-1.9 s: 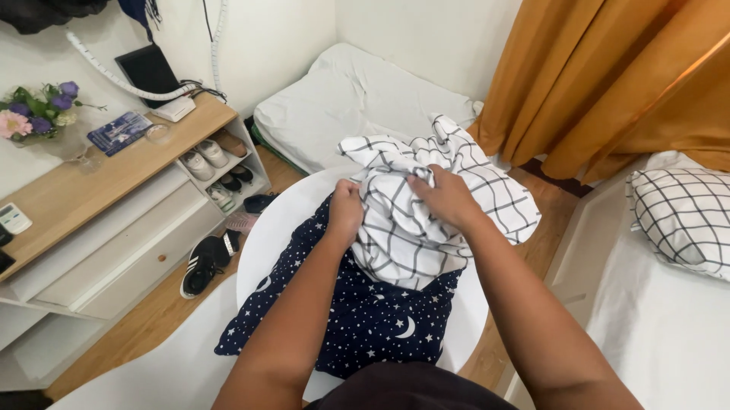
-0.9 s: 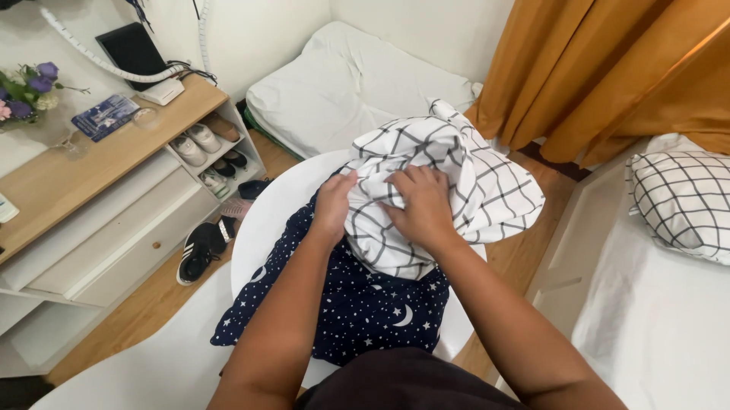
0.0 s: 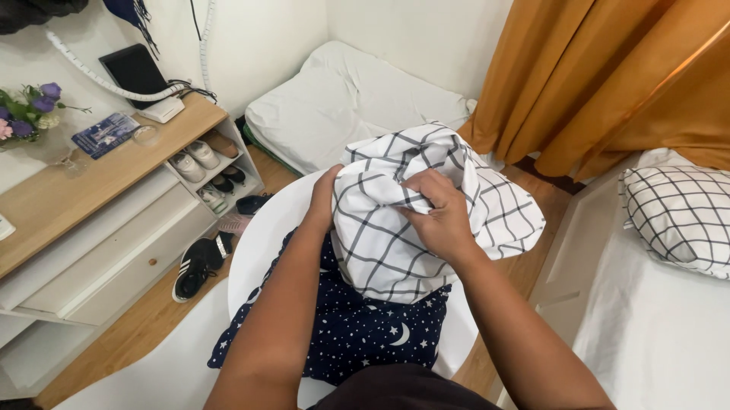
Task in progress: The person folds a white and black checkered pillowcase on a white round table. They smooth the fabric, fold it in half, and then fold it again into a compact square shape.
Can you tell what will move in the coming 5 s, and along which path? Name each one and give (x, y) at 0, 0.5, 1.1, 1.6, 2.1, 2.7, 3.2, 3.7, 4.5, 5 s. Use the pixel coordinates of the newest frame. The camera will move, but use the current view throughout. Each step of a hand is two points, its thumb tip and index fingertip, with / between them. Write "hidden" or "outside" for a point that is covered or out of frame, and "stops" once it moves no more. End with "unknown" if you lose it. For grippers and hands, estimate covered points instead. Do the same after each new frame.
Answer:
white and black checkered pillowcase: (420, 214) (399, 203) (386, 158) (371, 159) (383, 148) (377, 187) (373, 192) (375, 195) (377, 199) (383, 200)
navy pillow with moon and star print: (342, 313) (359, 311) (344, 288) (343, 287) (346, 290) (342, 302) stops
left hand: (337, 166)/(355, 170) (314, 211)/(309, 211) (356, 247)/(319, 197) (326, 236)/(318, 217) (355, 216)/(342, 169) (351, 249)/(356, 249) (354, 255)/(358, 253) (361, 270)/(361, 271) stops
right hand: (396, 209)/(403, 194) (423, 180)/(432, 171) (382, 204)/(397, 177) (410, 203)/(407, 197) (390, 193)/(391, 201) (380, 259)/(387, 253) (404, 186)/(410, 174) (412, 167)/(417, 164) (425, 175)/(426, 183) (407, 174)/(420, 163)

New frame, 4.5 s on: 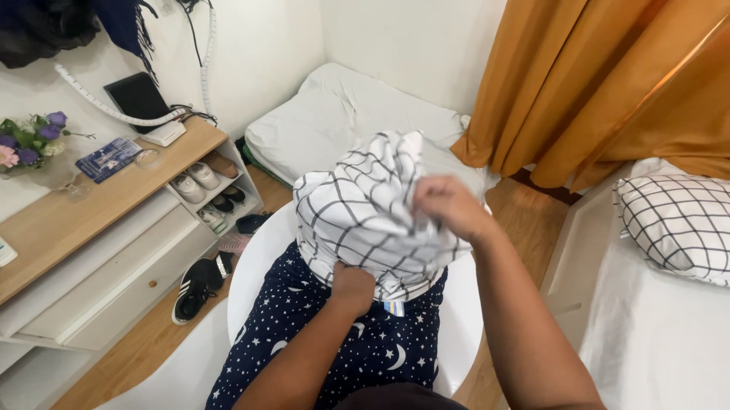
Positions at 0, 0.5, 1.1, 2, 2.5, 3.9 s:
white and black checkered pillowcase: (374, 219) (380, 219) (379, 219) (381, 223) (379, 232) (394, 232)
left hand: (362, 289)/(362, 292) (362, 291)/(361, 291) (362, 293)/(367, 279) (364, 291)/(368, 279) (364, 293)/(368, 279) (320, 195)/(318, 196)
right hand: (419, 195)/(421, 202) (403, 193)/(415, 182) (398, 253)/(406, 254) (390, 199)/(397, 193) (412, 202)/(407, 201) (374, 232)/(384, 201)

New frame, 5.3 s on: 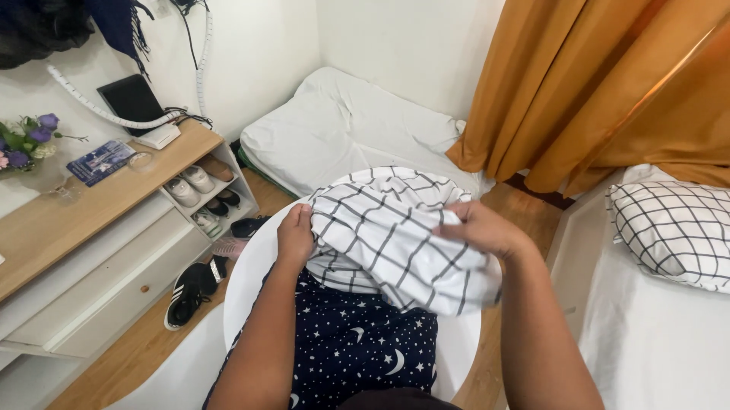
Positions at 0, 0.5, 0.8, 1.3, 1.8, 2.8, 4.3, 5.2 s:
white and black checkered pillowcase: (399, 237) (401, 241) (399, 240) (397, 240) (401, 248) (397, 239) (388, 252) (392, 234)
navy pillow with moon and star print: (342, 333) (342, 333) (339, 331) (335, 330) (336, 331) (338, 330) (328, 339) (336, 327)
left hand: (307, 206)/(311, 209) (317, 206)/(317, 217) (314, 217)/(326, 216) (336, 233)/(337, 232) (309, 219)/(309, 222) (327, 244)/(318, 221) (282, 217)/(279, 213) (300, 246)/(290, 247)
right hand: (437, 234)/(434, 231) (388, 242)/(390, 237) (375, 239)/(376, 203) (382, 235)/(383, 216) (378, 242)/(393, 235) (388, 233)/(397, 221) (415, 227)/(408, 220) (443, 198)/(439, 187)

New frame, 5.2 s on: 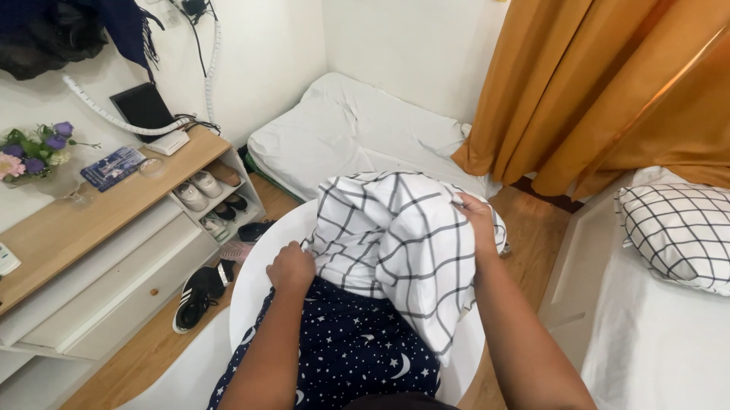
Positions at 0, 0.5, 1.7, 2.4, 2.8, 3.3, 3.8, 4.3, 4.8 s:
white and black checkered pillowcase: (399, 241) (400, 245) (395, 249) (396, 250) (394, 271) (389, 273) (391, 288) (378, 280) (360, 270)
navy pillow with moon and star print: (342, 336) (336, 341) (344, 344) (334, 359) (334, 359) (334, 359) (334, 359) (334, 359) (385, 372)
left hand: (308, 253)/(298, 254) (374, 244)/(368, 234) (376, 277)/(371, 270) (359, 286)/(355, 287) (359, 205)/(359, 211) (331, 206)/(333, 219) (345, 238)/(354, 243) (313, 224)/(324, 226) (338, 209)/(342, 200)
right hand: (452, 206)/(447, 195) (435, 206)/(427, 201) (385, 212)/(385, 193) (409, 179)/(404, 177) (377, 222)/(376, 213) (429, 212)/(436, 198) (421, 174)/(426, 173) (432, 200)/(448, 204) (427, 202)/(430, 209)

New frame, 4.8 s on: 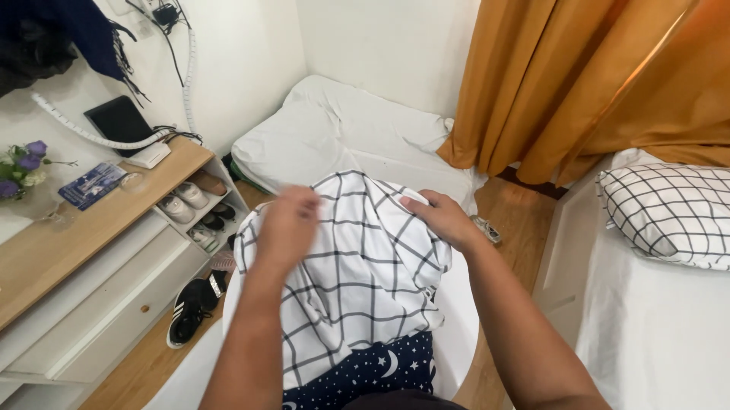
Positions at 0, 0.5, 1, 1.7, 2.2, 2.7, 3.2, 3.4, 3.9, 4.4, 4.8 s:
white and black checkered pillowcase: (342, 271) (324, 251) (318, 253) (320, 265) (288, 269) (307, 263) (308, 278) (311, 288) (323, 287) (319, 288) (310, 286)
navy pillow with moon and star print: (367, 369) (357, 348) (360, 348) (372, 357) (380, 335) (370, 352) (368, 364) (384, 346) (370, 380) (384, 375) (402, 349)
left hand: (315, 212)/(318, 202) (324, 229)/(322, 216) (305, 226)/(305, 214) (301, 238)/(317, 229) (241, 238)/(246, 237) (288, 226)/(291, 230) (295, 247)/(305, 242) (309, 265)/(329, 249) (347, 251)/(344, 251) (345, 205)/(345, 207) (360, 197)/(359, 199)
right hand: (403, 198)/(408, 205) (417, 183)/(401, 190) (393, 195)/(403, 208) (421, 191)/(434, 200) (443, 230)/(452, 234) (395, 203)/(390, 208) (409, 219)/(418, 224) (408, 242)/(408, 243) (380, 209)/(376, 213) (390, 201)/(371, 204) (380, 212)/(372, 219)

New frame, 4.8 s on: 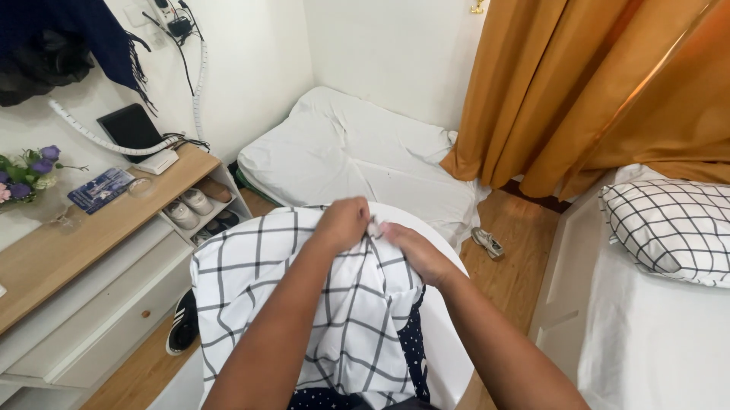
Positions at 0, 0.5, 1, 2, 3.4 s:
white and black checkered pillowcase: (314, 298) (312, 290) (318, 267) (317, 264) (317, 253)
navy pillow with moon and star print: (405, 364) (365, 383) (360, 364) (353, 357) (355, 353)
left hand: (366, 209)/(364, 212) (380, 285)/(354, 275) (298, 179)/(278, 166) (349, 255)/(353, 241) (341, 238)/(327, 226)
right hand: (386, 224)/(377, 232) (393, 221)/(385, 230) (393, 224)/(386, 236) (404, 212)/(393, 222) (417, 211)/(414, 220)

